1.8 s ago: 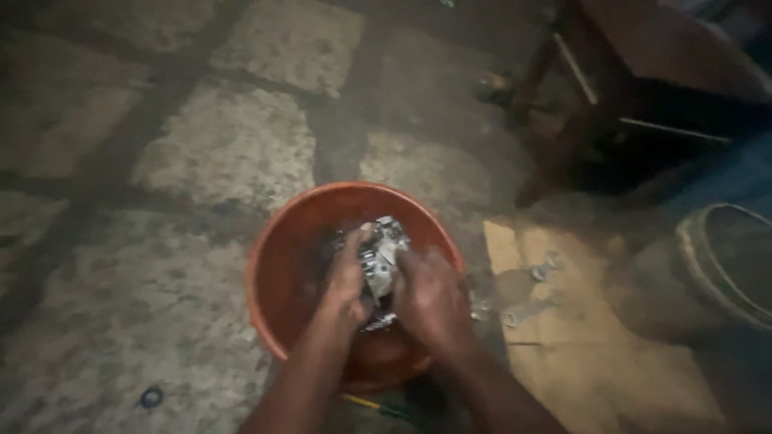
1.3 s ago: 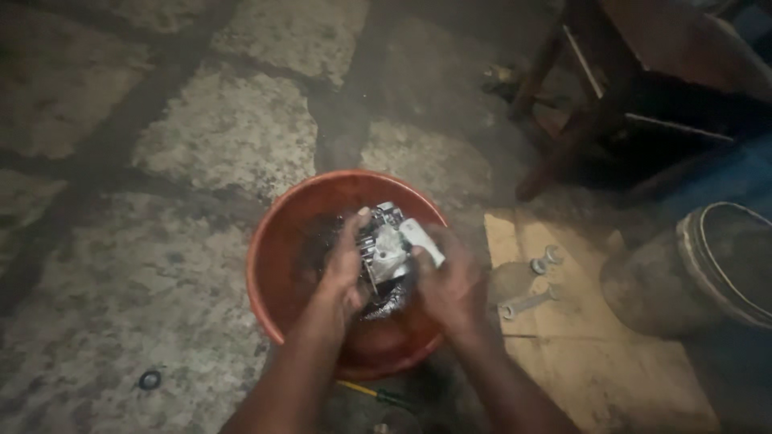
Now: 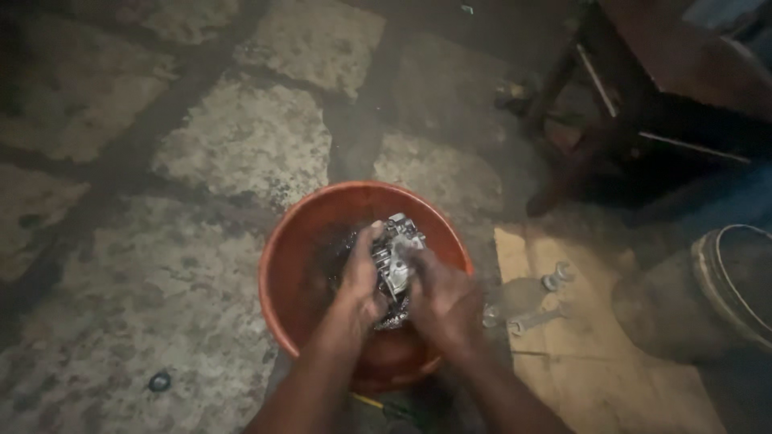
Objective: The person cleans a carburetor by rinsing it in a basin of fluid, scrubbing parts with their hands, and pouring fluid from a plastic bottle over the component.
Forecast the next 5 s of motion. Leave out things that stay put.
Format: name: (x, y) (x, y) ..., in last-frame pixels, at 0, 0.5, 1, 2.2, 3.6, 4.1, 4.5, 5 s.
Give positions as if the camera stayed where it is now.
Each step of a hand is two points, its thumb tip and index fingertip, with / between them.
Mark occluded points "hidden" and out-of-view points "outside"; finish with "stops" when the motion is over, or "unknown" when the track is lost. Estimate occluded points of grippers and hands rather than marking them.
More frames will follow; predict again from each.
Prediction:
metal carburetor: (397, 260) (396, 256) (404, 263) (407, 266) (406, 269) (406, 254) (388, 246) (405, 246)
flat metal-handled brush: (408, 247) (436, 247) (445, 247) (436, 259) (421, 266) (438, 261) (435, 265) (461, 264)
left hand: (378, 219)/(404, 230) (370, 211)/(404, 226) (394, 219)/(414, 237) (401, 220)/(417, 241) (395, 220)/(414, 236) (382, 215)/(401, 228) (361, 204)/(384, 215) (359, 231)/(382, 229)
right hand: (416, 261)/(419, 241) (453, 259)/(451, 238) (451, 260)/(444, 242) (442, 269)/(432, 252) (448, 275)/(435, 246) (443, 266)/(435, 251) (439, 273)/(444, 253) (461, 258)/(443, 268)

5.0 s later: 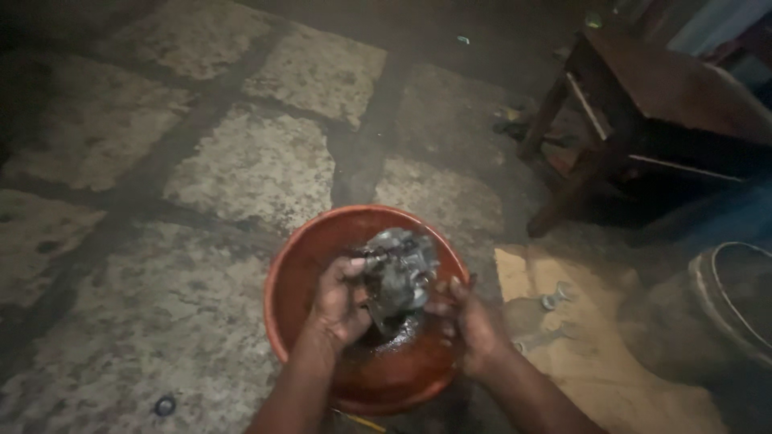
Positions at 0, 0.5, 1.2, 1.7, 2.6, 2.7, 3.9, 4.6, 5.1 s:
metal carburetor: (399, 272) (409, 280) (397, 276) (393, 271) (403, 272) (401, 275) (401, 287) (410, 294) (417, 306)
flat metal-handled brush: (456, 289) (458, 283) (473, 266) (451, 267) (465, 269) (462, 273) (431, 267) (437, 265) (447, 273)
left hand: (354, 259)/(377, 256) (368, 253)/(394, 261) (346, 248)/(390, 259) (342, 249)/(379, 262) (358, 255)/(393, 258) (357, 255)/(394, 258) (362, 247)/(402, 265) (377, 255)/(400, 274) (387, 264)/(409, 284)
right hand: (455, 283)/(438, 294) (455, 277)/(435, 288) (485, 235)/(466, 250) (451, 254)/(449, 251) (456, 263)/(472, 260) (453, 264)/(473, 257) (429, 272)/(429, 259) (443, 277)/(430, 262) (446, 284)/(435, 267)

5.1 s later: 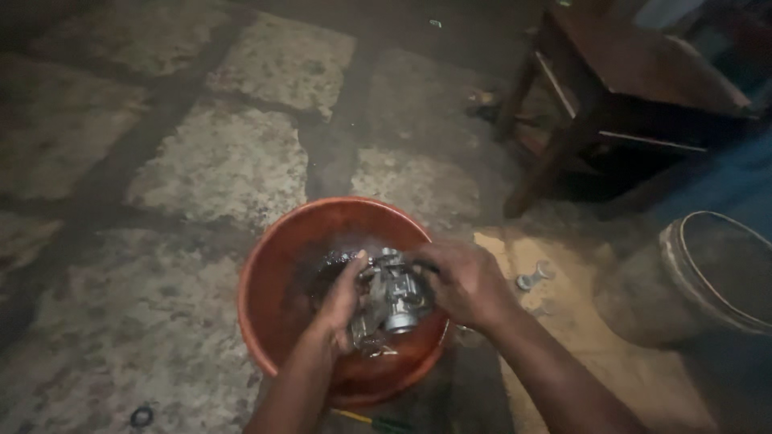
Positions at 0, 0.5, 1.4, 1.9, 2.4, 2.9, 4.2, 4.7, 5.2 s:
metal carburetor: (392, 295) (389, 300) (388, 294) (382, 295) (385, 294) (372, 278) (377, 280) (383, 297) (376, 301)
flat metal-handled brush: (417, 260) (415, 262) (412, 260) (404, 264) (406, 263) (410, 256) (404, 254) (401, 267) (437, 260)
left hand: (359, 256)/(384, 275) (358, 252)/(379, 272) (356, 252)/(385, 273) (355, 252)/(380, 267) (350, 252)/(355, 265) (326, 241)/(360, 254) (341, 241)/(366, 261) (361, 255)/(372, 281) (373, 252)/(368, 267)
right hand: (417, 272)/(405, 256) (418, 268)/(409, 254) (416, 274)/(404, 259) (416, 273)/(399, 262) (419, 262)/(412, 249) (425, 261)/(420, 249) (421, 266)/(400, 247) (415, 278)/(401, 263) (441, 276)/(443, 251)

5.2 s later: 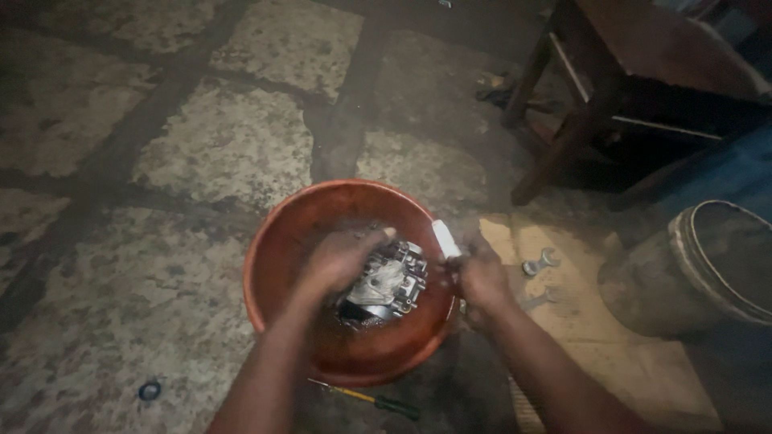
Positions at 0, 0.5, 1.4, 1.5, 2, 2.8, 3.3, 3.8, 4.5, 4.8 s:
metal carburetor: (386, 281) (383, 298) (398, 255) (395, 256) (367, 261) (374, 269) (376, 266) (360, 259) (362, 274) (360, 268)
flat metal-handled brush: (448, 242) (437, 275) (432, 267) (431, 266) (428, 262) (408, 245) (462, 219) (381, 257) (372, 262) (368, 257)
left hand: (384, 233)/(379, 248) (401, 257)/(382, 267) (333, 245)/(350, 248) (378, 257)/(367, 250) (353, 235)/(366, 242) (364, 233)/(374, 246) (358, 233)/(373, 244) (326, 227)/(351, 233) (337, 229)/(363, 250) (331, 231)/(357, 243)
right hand: (452, 258)/(455, 234) (432, 253)/(425, 270) (429, 255)/(427, 259) (428, 260)/(427, 261) (406, 253)/(409, 259) (430, 244)/(421, 232) (460, 229)/(467, 214) (398, 274)/(385, 247) (386, 280)/(374, 262) (382, 281)/(370, 260)

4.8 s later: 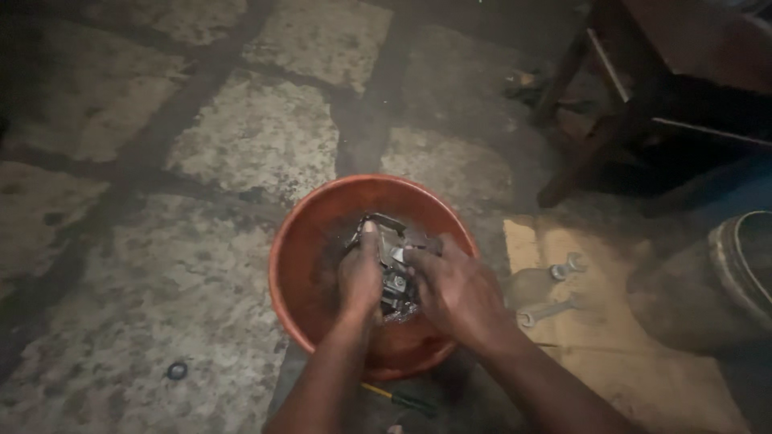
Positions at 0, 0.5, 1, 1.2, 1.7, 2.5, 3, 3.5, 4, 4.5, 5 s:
metal carburetor: (392, 265) (398, 264) (399, 267) (399, 269) (402, 269) (409, 267) (396, 249) (407, 242) (420, 231) (427, 237) (423, 255)
flat metal-handled brush: (404, 254) (407, 258) (406, 255) (412, 250) (433, 240) (438, 250) (438, 234) (449, 220) (473, 218) (492, 217) (461, 237)
left hand: (366, 226)/(390, 240) (378, 233)/(389, 252) (381, 241)/(390, 258) (377, 244)/(389, 262) (371, 230)/(396, 238) (377, 230)/(389, 246) (362, 206)/(385, 215) (375, 192)/(382, 203) (381, 212)/(401, 219) (408, 221)/(415, 220) (416, 233)/(420, 231)
right hand: (418, 280)/(406, 257) (419, 280)/(410, 260) (420, 280)/(411, 252) (419, 277)/(413, 258) (444, 254)/(441, 232) (450, 259)/(438, 245) (454, 247)/(450, 227) (430, 245)/(438, 200) (473, 215)/(462, 226) (480, 217)/(488, 221) (456, 235)/(472, 235)

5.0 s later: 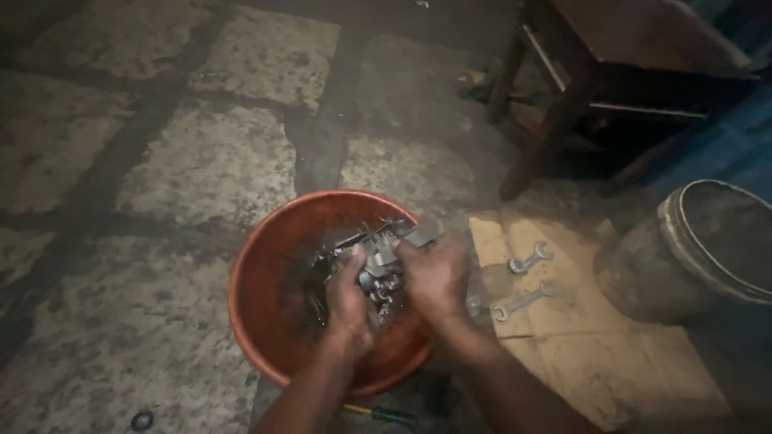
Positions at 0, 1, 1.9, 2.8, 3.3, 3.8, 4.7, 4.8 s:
metal carburetor: (374, 265) (387, 265) (372, 255) (374, 264) (378, 279) (372, 283) stops
flat metal-handled brush: (409, 242) (431, 241) (419, 234) (411, 240) (415, 237) (410, 239) (397, 245) (400, 242)
left hand: (363, 245)/(369, 242) (361, 249)/(369, 242) (347, 243)/(365, 236) (348, 249)/(364, 242) (383, 265)/(387, 257) (387, 276)/(390, 265) (345, 248)/(372, 264) (351, 247)/(375, 267)
right hand: (403, 241)/(421, 239) (416, 242)/(422, 247) (412, 239)/(425, 245) (410, 231)/(421, 229) (399, 236)/(414, 231) (395, 244)/(392, 233) (389, 255)/(385, 244) (390, 250)/(387, 241)

